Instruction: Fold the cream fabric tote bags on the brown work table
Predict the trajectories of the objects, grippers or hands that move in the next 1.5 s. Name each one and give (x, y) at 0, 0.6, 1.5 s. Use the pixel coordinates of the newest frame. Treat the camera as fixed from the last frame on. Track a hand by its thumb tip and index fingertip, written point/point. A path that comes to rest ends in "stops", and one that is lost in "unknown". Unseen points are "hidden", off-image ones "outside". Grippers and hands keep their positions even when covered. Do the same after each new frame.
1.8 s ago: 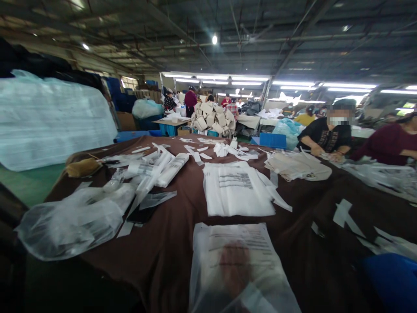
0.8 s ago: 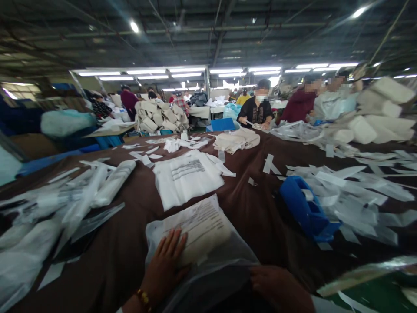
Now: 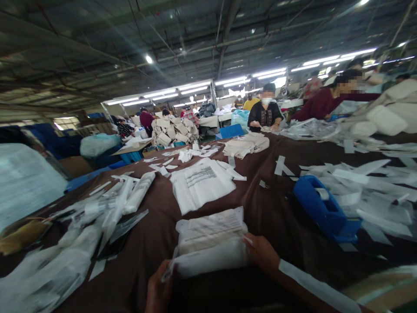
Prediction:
translucent plastic bag with folded tote inside: (210, 242) (219, 239) (220, 251)
right hand: (244, 237)/(243, 245) (254, 239)/(259, 256) (329, 227)/(335, 235)

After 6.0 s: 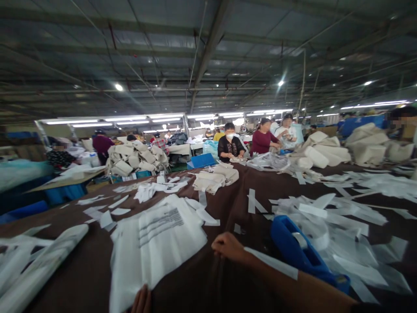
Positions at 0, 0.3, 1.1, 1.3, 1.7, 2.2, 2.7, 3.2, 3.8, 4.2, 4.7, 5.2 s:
cream tote bag with brown tag: (212, 179) (212, 179) (202, 182) outside outside outside outside outside outside outside outside outside
right hand: (214, 245)/(212, 250) (214, 190)/(214, 194) (225, 187)/(224, 189) (239, 267)/(244, 273) (231, 294)/(229, 294) (194, 306)/outside outside outside outside outside outside outside

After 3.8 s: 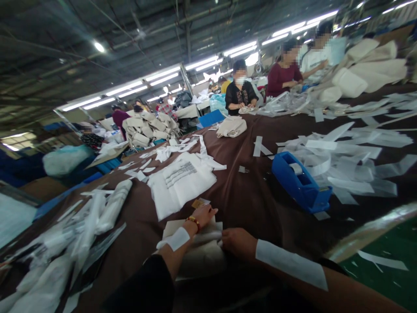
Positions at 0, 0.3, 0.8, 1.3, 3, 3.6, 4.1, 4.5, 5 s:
cream tote bag with brown tag: (195, 249) (179, 253) (205, 246) (209, 246) hidden hidden (200, 255) (197, 258) (196, 258)
left hand: (216, 207)/(213, 213) (213, 264)/(204, 251) (239, 219)/(239, 218) (161, 297)/(170, 275) unknown
right hand: (224, 245)/(224, 249) (218, 253)/(219, 253) (240, 215)/(238, 221) (204, 269)/(196, 246) unknown

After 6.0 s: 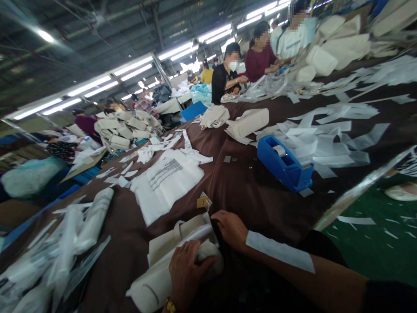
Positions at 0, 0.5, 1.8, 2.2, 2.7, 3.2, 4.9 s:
cream tote bag with brown tag: (176, 261) (175, 258) (187, 260) (198, 250) (200, 249) (199, 250) (190, 256)
right hand: (217, 225)/(208, 221) (211, 248)/(209, 256) (186, 272)/(181, 261) (190, 267)/(189, 240) (196, 277)/(195, 255) (197, 276)/(196, 255) unknown

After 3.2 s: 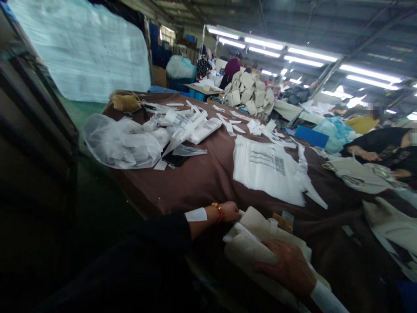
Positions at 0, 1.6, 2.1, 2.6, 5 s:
cream tote bag with brown tag: (268, 254) (271, 251) (256, 251) (256, 250) hidden
left hand: (241, 217)/(236, 223) (252, 229)/(250, 227) (228, 183)/(226, 184) (221, 167)/(218, 170) (278, 201)/(259, 208)

